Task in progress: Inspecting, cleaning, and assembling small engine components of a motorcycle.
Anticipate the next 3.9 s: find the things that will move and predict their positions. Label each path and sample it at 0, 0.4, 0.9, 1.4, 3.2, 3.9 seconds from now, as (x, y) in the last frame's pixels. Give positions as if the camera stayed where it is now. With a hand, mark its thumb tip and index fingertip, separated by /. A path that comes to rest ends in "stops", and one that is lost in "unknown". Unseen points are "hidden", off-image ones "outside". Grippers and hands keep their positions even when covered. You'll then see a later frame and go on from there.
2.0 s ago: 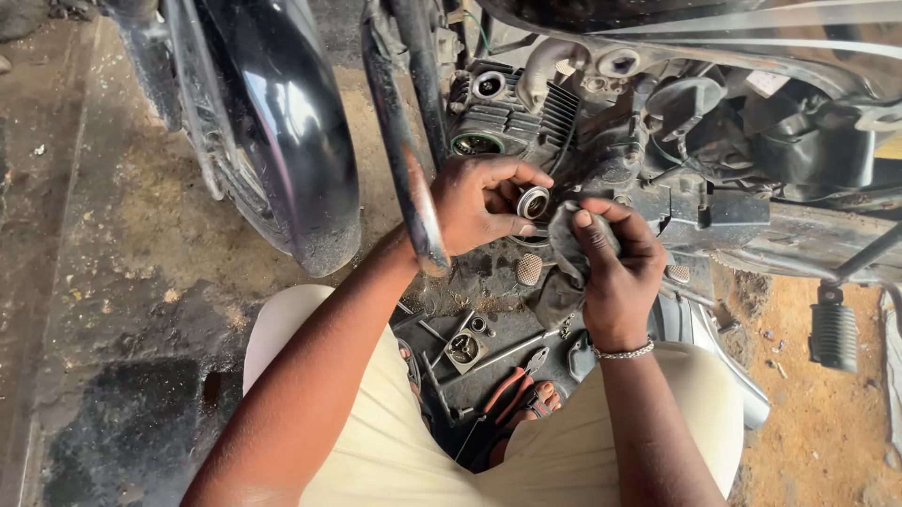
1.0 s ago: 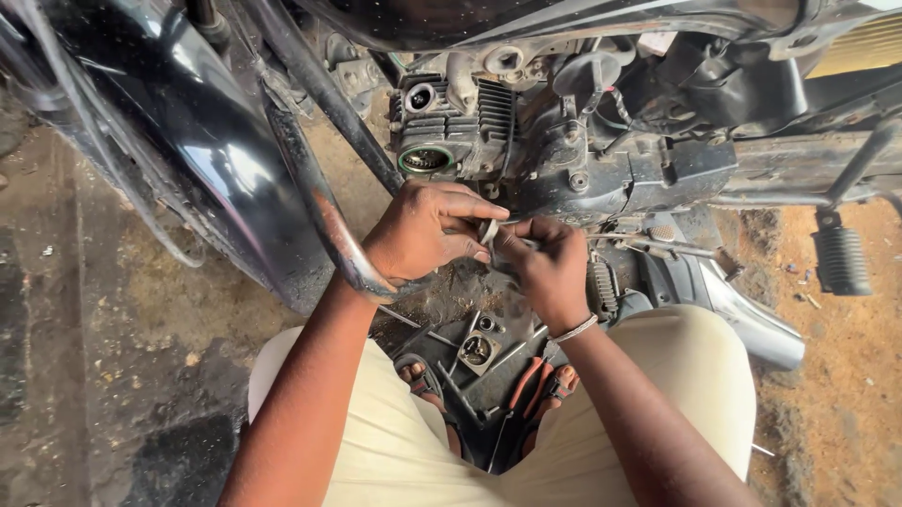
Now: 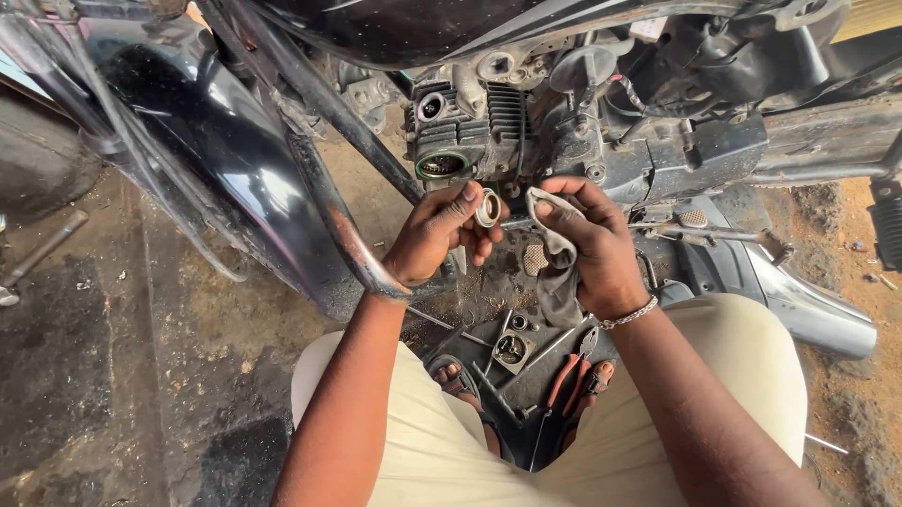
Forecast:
round metal tappet cap: (486, 208) (481, 230) (448, 226) (470, 219) (791, 321) (551, 259)
grey cloth rag: (557, 261) (522, 254) (504, 249) (495, 311) (667, 345) (581, 280)
left hand: (468, 184)/(501, 216) (476, 208)/(488, 238) (448, 225)/(452, 230) (462, 245)/(478, 213) (764, 270)/(789, 274) (549, 253)/(561, 230)
right hand: (544, 207)/(546, 190) (518, 254)/(515, 225) (494, 238)/(502, 227) (479, 241)/(472, 245) (735, 307)/(713, 282) (539, 292)/(554, 243)

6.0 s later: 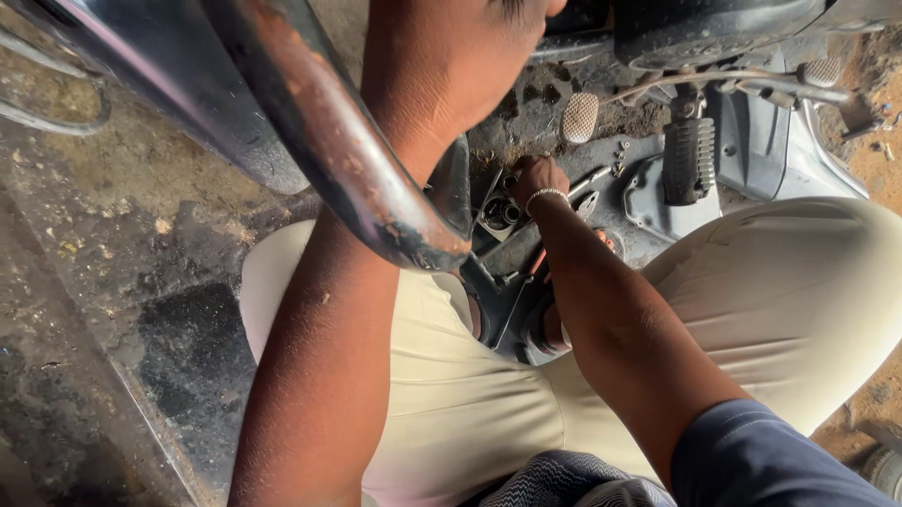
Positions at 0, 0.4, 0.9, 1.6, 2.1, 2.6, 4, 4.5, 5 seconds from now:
round metal tappet cap: hidden hidden hidden (626, 117) (636, 138) (650, 161) hidden (629, 90) (598, 135)
grey cloth rag: hidden hidden (677, 215) (768, 277) outside (845, 182) (764, 249) (889, 160) (737, 185)
left hand: outside/(544, 9) outside outside (712, 188)/(702, 74) (731, 227)/(711, 96) (730, 257)/(716, 128) (806, 296)/outside (678, 96)/(704, 9) (663, 100)/(659, 128)
right hand: (514, 191)/(513, 170) (507, 188)/(519, 177) (611, 171)/(613, 138) (743, 159)/(699, 140) outside (875, 119)/(869, 63) (706, 284)/(699, 238) outside (757, 165)/(787, 118)

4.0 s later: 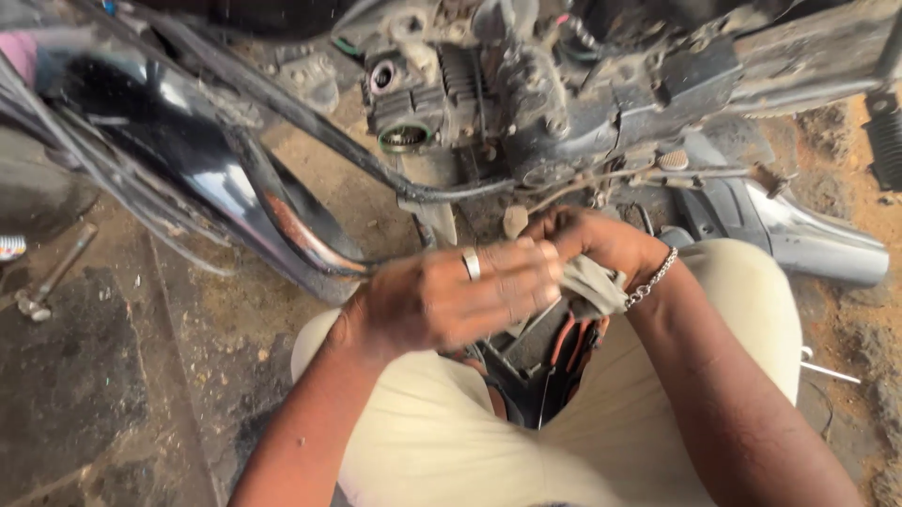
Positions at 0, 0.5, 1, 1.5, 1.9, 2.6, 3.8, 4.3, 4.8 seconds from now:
round metal tappet cap: hidden (472, 210) (485, 237) (506, 229) (516, 233) (490, 221) (511, 230) (495, 227) (503, 229)
grey cloth rag: (589, 286) (598, 218) (502, 244) (541, 260) (589, 248) (553, 263) (553, 247) (556, 233) (560, 231)
left hand: (516, 287)/(550, 271) (447, 210)/(467, 174) (474, 213)/(498, 227) (503, 238)/(499, 197) (521, 269)/(517, 221) (491, 252)/(487, 194) (517, 258)/(501, 208) (503, 252)/(487, 200) (505, 254)/(497, 202)
right hand: (564, 316)/(543, 285) (599, 156)/(571, 159) (519, 233)/(499, 210) (522, 224)/(521, 216) (574, 236)/(556, 243) (535, 233)/(541, 219) (543, 206)/(548, 199) (509, 245)/(507, 208) (526, 199)/(535, 203)

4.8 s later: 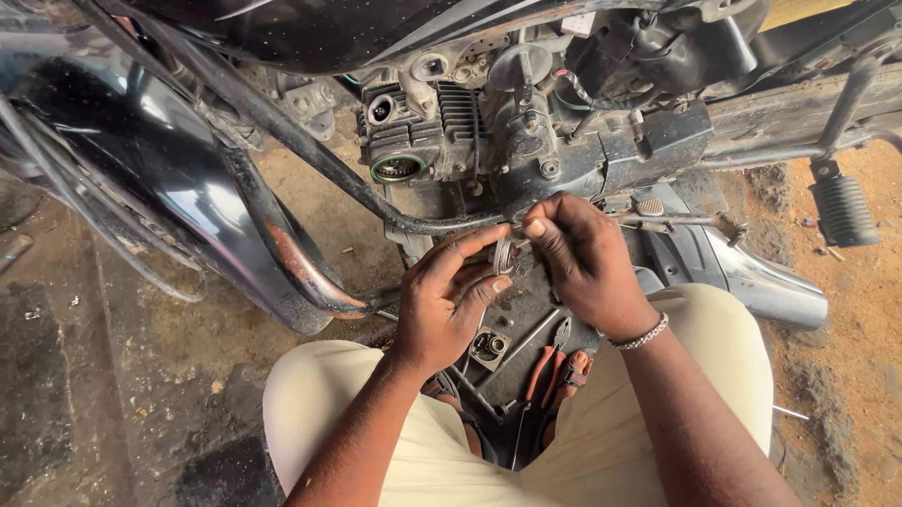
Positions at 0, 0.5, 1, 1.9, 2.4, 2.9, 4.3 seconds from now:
left hand: (504, 280)/(499, 228) (497, 271)/(487, 224) stops
right hand: (526, 227)/(534, 231) (511, 264)/(514, 241) (511, 259)/(512, 239) (517, 258)/(518, 246) (522, 259)/(519, 250) (510, 263)/(507, 250) (514, 253)/(507, 236)

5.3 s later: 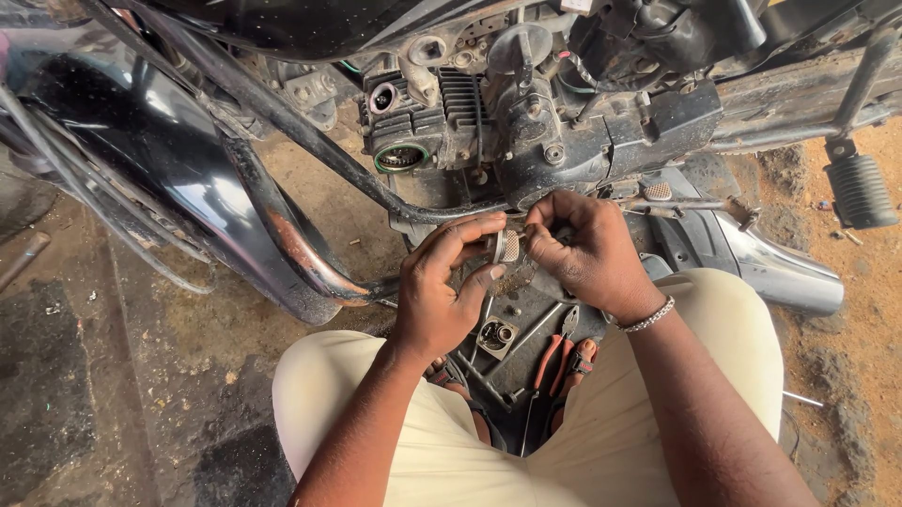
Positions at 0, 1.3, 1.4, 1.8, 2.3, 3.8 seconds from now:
round metal tappet cap: (496, 246) (462, 224) (468, 231) (490, 247) (509, 230) (513, 235)
grey cloth rag: (562, 235) (546, 247) (552, 249) (532, 262) (555, 252) (560, 240)
left hand: (498, 265)/(497, 221) (452, 232)/(464, 201) (457, 236)/(470, 208) (485, 246)/(492, 220) (503, 246)/(507, 216) (501, 242)/(508, 219)
right hand: (530, 240)/(534, 236) (544, 225)/(531, 203) (548, 224)/(538, 204) (503, 262)/(508, 245) (538, 230)/(536, 218) (538, 242)/(535, 228)

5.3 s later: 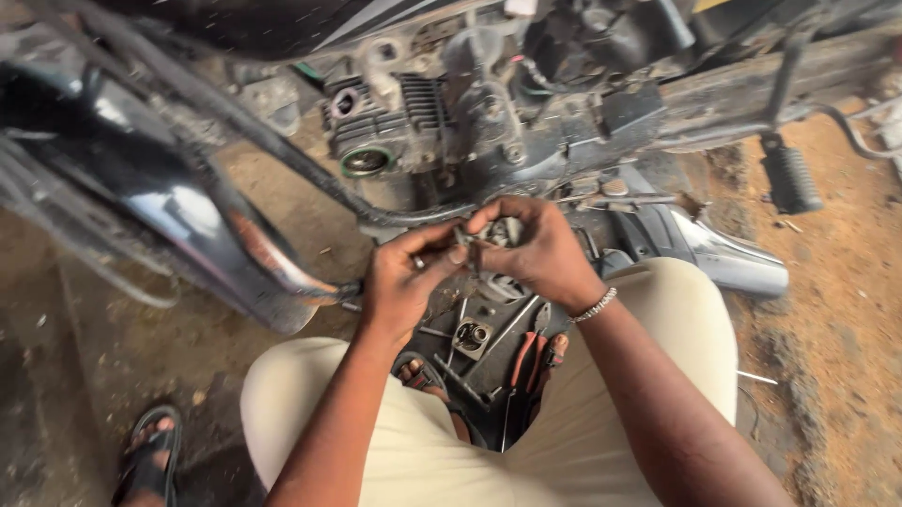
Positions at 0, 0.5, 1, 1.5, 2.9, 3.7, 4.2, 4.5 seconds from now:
grey cloth rag: (499, 261) (506, 256) (504, 256) (526, 239) (517, 269) (518, 263) (507, 257) (511, 255)
left hand: (459, 252)/(457, 222) (470, 257)/(466, 213) (463, 262)/(471, 220) (461, 250)/(447, 197) (455, 261)/(476, 213) (469, 260)/(463, 205) (472, 262)/(466, 218) (476, 270)/(469, 223)
right hand: (470, 257)/(474, 235) (479, 246)/(485, 233) (481, 234)/(486, 225) (517, 214)/(515, 186) (489, 227)/(485, 221) (492, 230)/(496, 224) (479, 248)/(493, 233) (483, 244)/(494, 231)

